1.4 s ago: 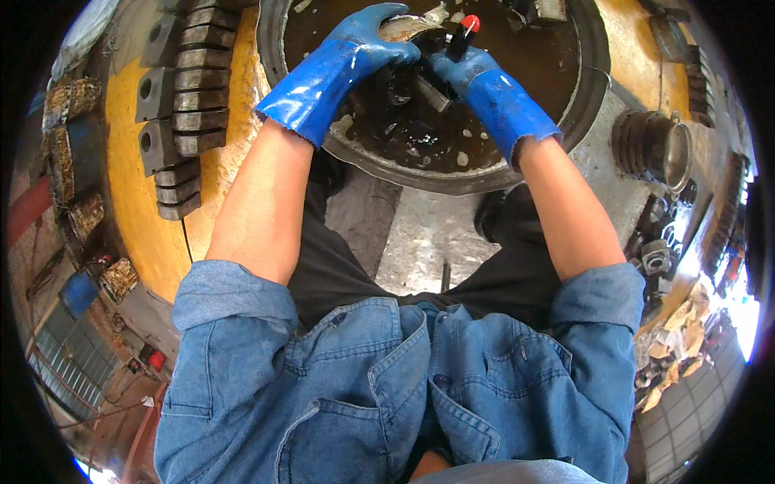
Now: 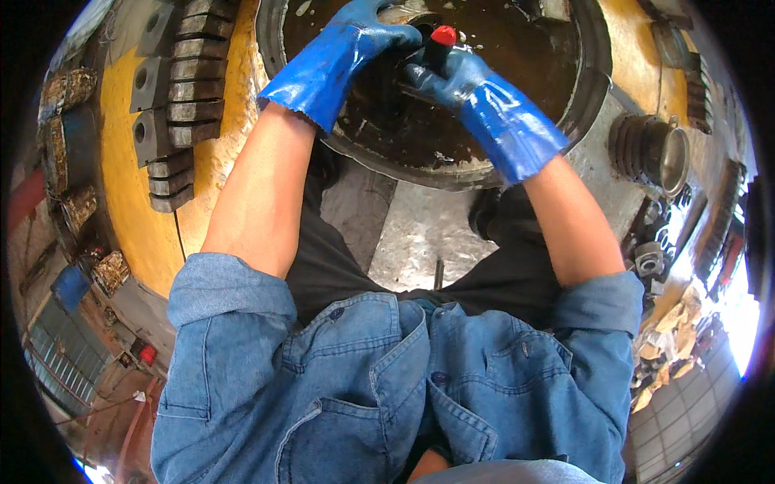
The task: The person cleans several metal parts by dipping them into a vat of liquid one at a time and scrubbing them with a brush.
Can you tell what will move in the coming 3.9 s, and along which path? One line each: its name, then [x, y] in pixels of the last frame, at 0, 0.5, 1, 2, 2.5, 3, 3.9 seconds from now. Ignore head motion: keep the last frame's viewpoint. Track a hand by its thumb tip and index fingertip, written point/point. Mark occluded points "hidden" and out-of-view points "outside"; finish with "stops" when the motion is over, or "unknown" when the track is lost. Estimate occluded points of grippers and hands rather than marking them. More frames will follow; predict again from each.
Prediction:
black brush with red tip: [437, 51] [429, 58] [447, 33] [452, 34] [447, 34] [453, 27] [448, 19]
wet metal block with hole: [409, 21] [408, 22] [408, 20] [411, 20] [411, 19] [402, 18] [384, 12]
left hand: [412, 35]/outside [416, 43]/[401, 3] [415, 35]/outside [415, 35]/outside [418, 34]/outside [413, 30]/outside [390, 22]/outside
right hand: [410, 73]/[415, 60] [413, 77]/[415, 62] [420, 47]/[439, 45] [426, 49]/[435, 46] [416, 50]/[425, 43] [418, 43]/[424, 38] [394, 35]/[388, 32]

